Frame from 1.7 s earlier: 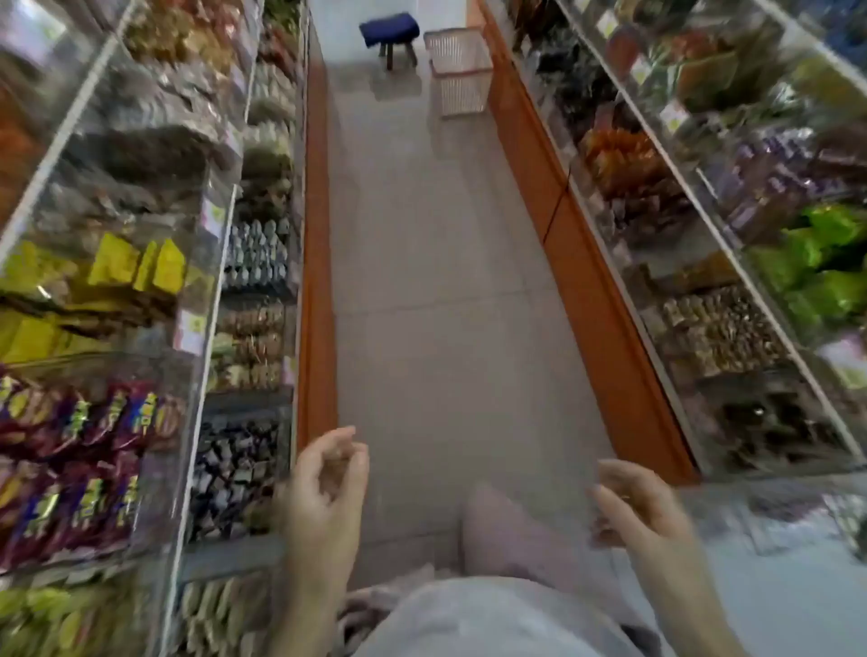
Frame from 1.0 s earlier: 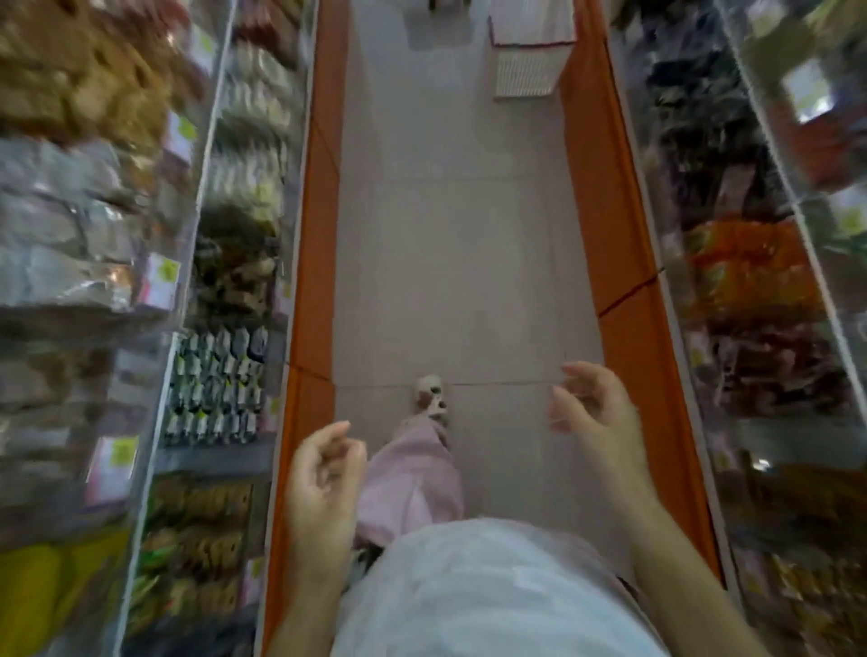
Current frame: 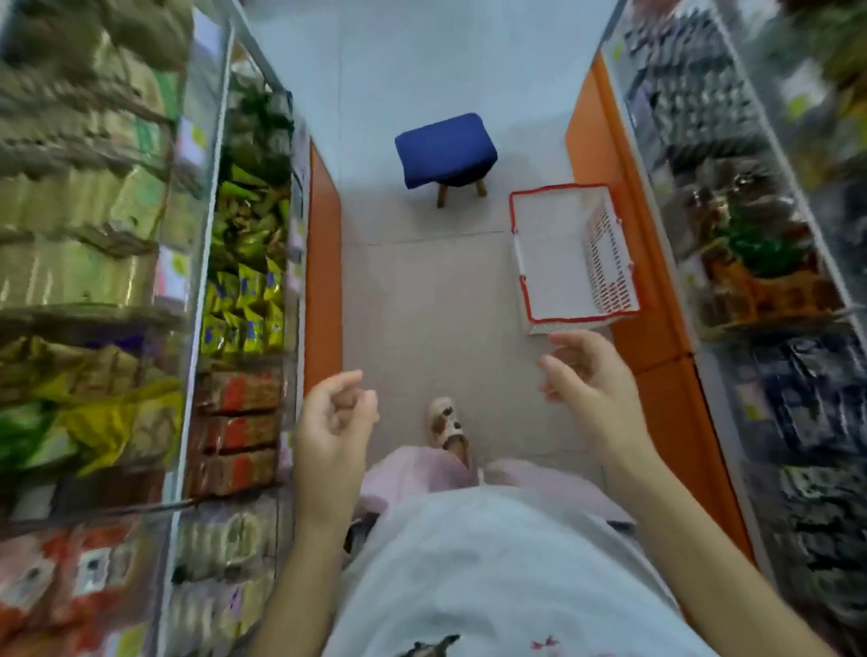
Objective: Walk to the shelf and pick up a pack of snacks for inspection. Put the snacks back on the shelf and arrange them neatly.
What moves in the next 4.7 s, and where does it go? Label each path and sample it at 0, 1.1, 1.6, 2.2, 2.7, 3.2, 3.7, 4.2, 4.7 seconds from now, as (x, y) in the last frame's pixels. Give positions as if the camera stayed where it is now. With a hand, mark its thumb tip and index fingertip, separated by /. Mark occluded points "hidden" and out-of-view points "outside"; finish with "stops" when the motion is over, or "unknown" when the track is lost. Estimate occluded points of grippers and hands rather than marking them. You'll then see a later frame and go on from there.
white and yellow cartoon snack pack: hidden hidden hidden hidden hidden outside (622, 16) stops
left hand: (367, 392)/(362, 370) outside outside outside (624, 5)/outside (624, 9)/outside (604, 11)/(614, 18) (625, 2)/(629, 10) outside
right hand: (545, 360)/(547, 338) outside outside (647, 14)/(653, 12) (630, 21)/(640, 21) outside (642, 21)/(642, 19) (631, 23)/(644, 11) (633, 27)/(639, 16)

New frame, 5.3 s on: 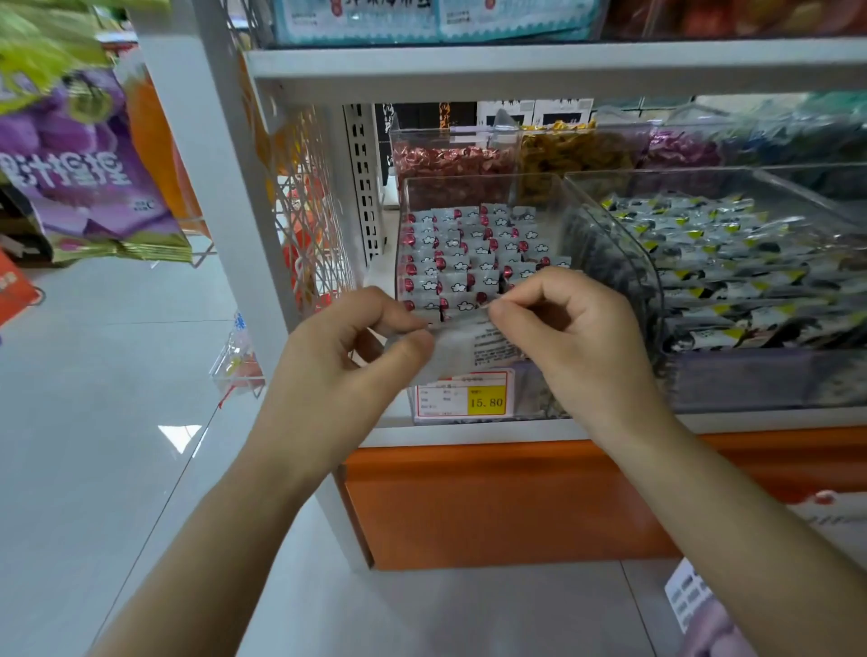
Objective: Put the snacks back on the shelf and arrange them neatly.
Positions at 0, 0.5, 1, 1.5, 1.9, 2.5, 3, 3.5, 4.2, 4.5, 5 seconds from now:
white and yellow cartoon snack pack: (463, 345) (444, 364) (466, 342) (478, 281) (425, 347) hidden hidden hidden hidden hidden hidden
white and yellow cartoon snack pack: hidden hidden hidden hidden hidden (427, 294) (454, 279) (428, 287) (448, 305) (455, 318) (455, 341)
left hand: (422, 334)/(429, 339) (404, 328)/(416, 352) (434, 342)/(432, 332) (400, 285)/(399, 264) (382, 291)/(400, 259) (375, 283)/(392, 250) (376, 270)/(404, 282) (349, 286)/(363, 301) (384, 286)/(411, 257) (404, 300)/(416, 277) (413, 315)/(408, 337)
right hand: (487, 307)/(486, 319) (478, 325)/(480, 334) (507, 311)/(495, 318) (498, 258)/(503, 233) (399, 337)/(413, 330) (416, 263)/(424, 270) (522, 266)/(511, 265) (502, 304)/(499, 280) (500, 303)/(484, 271) (494, 298)/(491, 300) (488, 298)/(485, 305)

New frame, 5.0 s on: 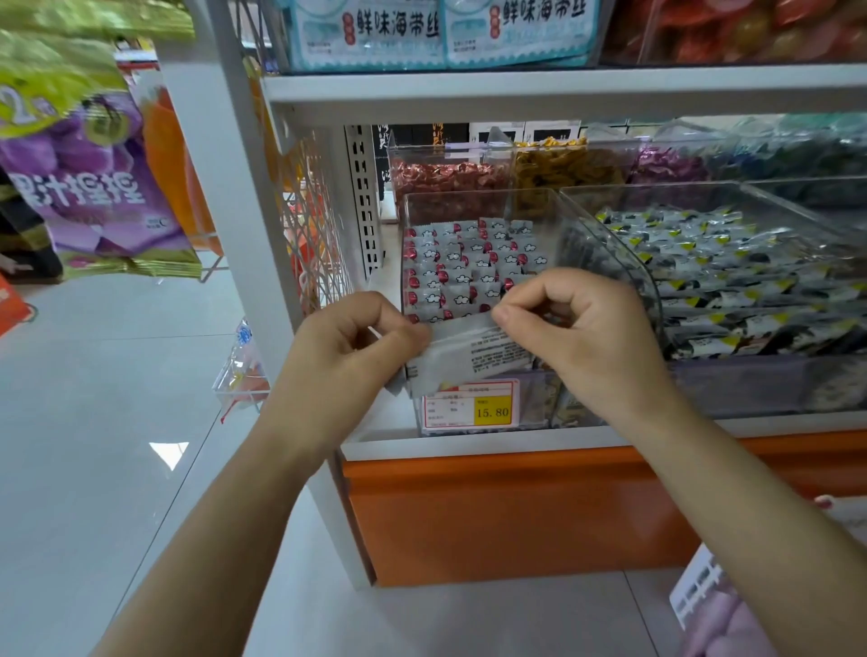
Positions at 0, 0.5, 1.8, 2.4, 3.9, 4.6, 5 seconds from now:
white and yellow cartoon snack pack: (463, 352) (452, 359) (468, 295) hidden hidden hidden hidden
white and yellow cartoon snack pack: hidden hidden hidden (426, 296) (451, 295) (452, 301) (455, 310)
left hand: (422, 327)/(417, 349) (397, 313)/(407, 339) (417, 327)/(405, 263) (397, 318)/(406, 263) (381, 309)/(392, 300) (374, 317)/(390, 288) (414, 306)/(415, 277)
right hand: (494, 310)/(491, 316) (498, 317)/(486, 330) (479, 249)/(490, 267) (427, 283)/(422, 291) (527, 294)/(522, 287) (531, 265)/(511, 275) (505, 314)/(496, 276)

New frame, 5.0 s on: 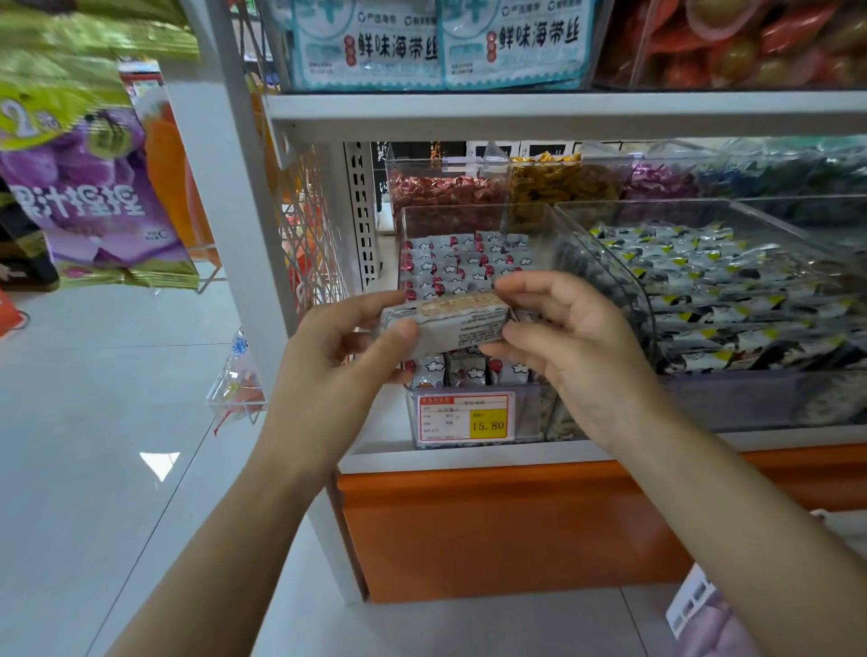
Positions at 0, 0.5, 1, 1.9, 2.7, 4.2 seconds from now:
white and yellow cartoon snack pack: (451, 324) (463, 344) (455, 355) (507, 279) (455, 293) hidden
left hand: (411, 320)/(412, 291) (433, 345)/(438, 312) (401, 323)/(411, 350) (425, 328)/(421, 291) (420, 343)/(423, 330) (392, 295)/(414, 317)
right hand: (501, 328)/(492, 290) (498, 304)/(497, 312) (487, 316)/(485, 336) (534, 263)/(548, 253) (442, 271)/(459, 256) (525, 288)/(515, 293)

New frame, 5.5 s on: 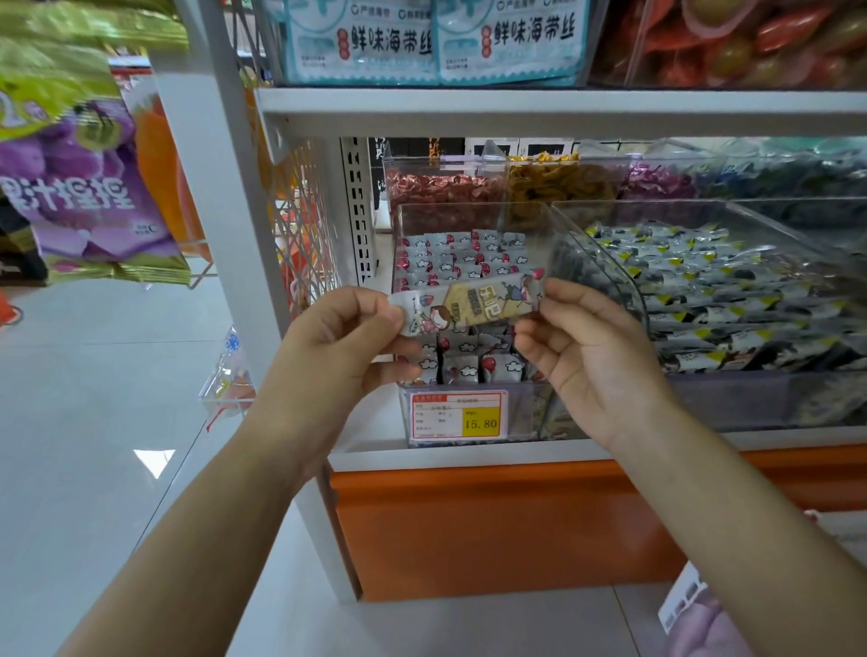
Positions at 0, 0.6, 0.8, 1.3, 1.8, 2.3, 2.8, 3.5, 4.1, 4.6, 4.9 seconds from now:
white and yellow cartoon snack pack: (467, 302) (459, 297) (467, 300) (457, 318) (454, 316) (465, 343) (459, 351) (461, 346) (496, 271) hidden hidden
left hand: (399, 310)/(405, 323) (381, 306)/(390, 319) (397, 307)/(407, 325) (389, 318)/(395, 319) (394, 324)/(398, 278) (429, 335)/(437, 306) (406, 311)/(428, 316) (408, 316)/(430, 315) (424, 331)/(416, 294) (404, 320)/(397, 279) (399, 315)/(381, 272)
right hand: (535, 300)/(532, 283) (530, 294)/(530, 293) (534, 297)/(533, 294) (520, 304)/(515, 293) (492, 328)/(491, 281) (496, 308)/(500, 328) (489, 317)/(495, 341) (512, 313)/(491, 335) (522, 262)/(542, 241) (405, 293)/(412, 303) (419, 253)/(425, 273)

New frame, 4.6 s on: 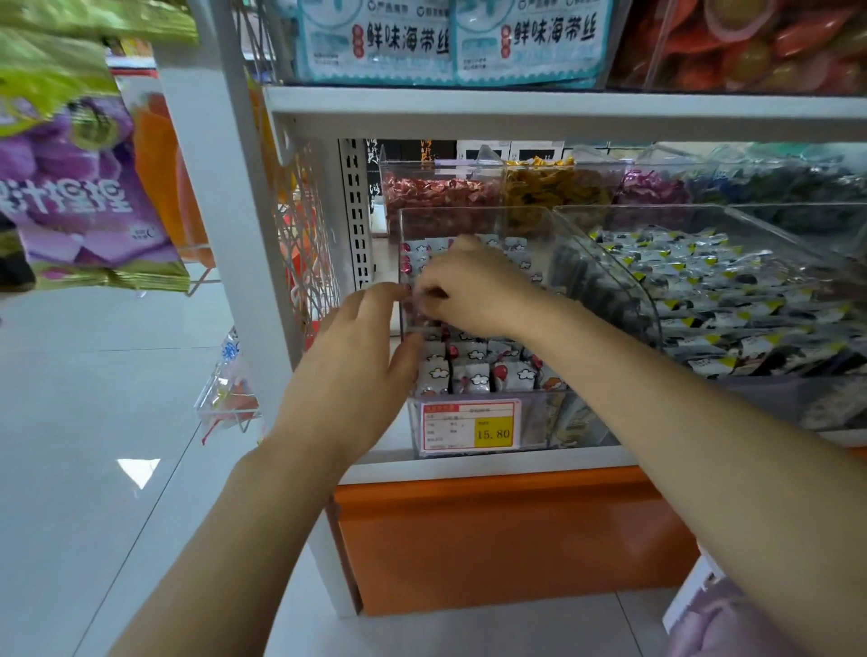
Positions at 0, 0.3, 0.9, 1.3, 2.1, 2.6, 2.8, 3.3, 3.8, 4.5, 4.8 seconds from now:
white and yellow cartoon snack pack: hidden (424, 288) (450, 260) (465, 305) (437, 378) (451, 380) (456, 374) (458, 394) (456, 411) (462, 415) (444, 388)
left hand: (414, 328)/(405, 285) (408, 322)/(388, 278) (384, 292)/(369, 253) (389, 289)/(409, 305) (359, 388)/(383, 394) (373, 385)/(376, 385) (370, 380)/(382, 385) (410, 402)/(413, 355) (419, 387)/(430, 387) (408, 370)/(427, 394) (392, 351)/(403, 384)
right hand: (411, 300)/(417, 309) (424, 259)/(429, 278) (490, 219)/(487, 220) (523, 312)/(522, 297) (517, 380)/(513, 355) (526, 349)/(514, 360) (521, 361)/(516, 346) (511, 378)/(495, 352) (482, 367)/(478, 390) (500, 384)/(486, 401) (495, 392)/(470, 354)

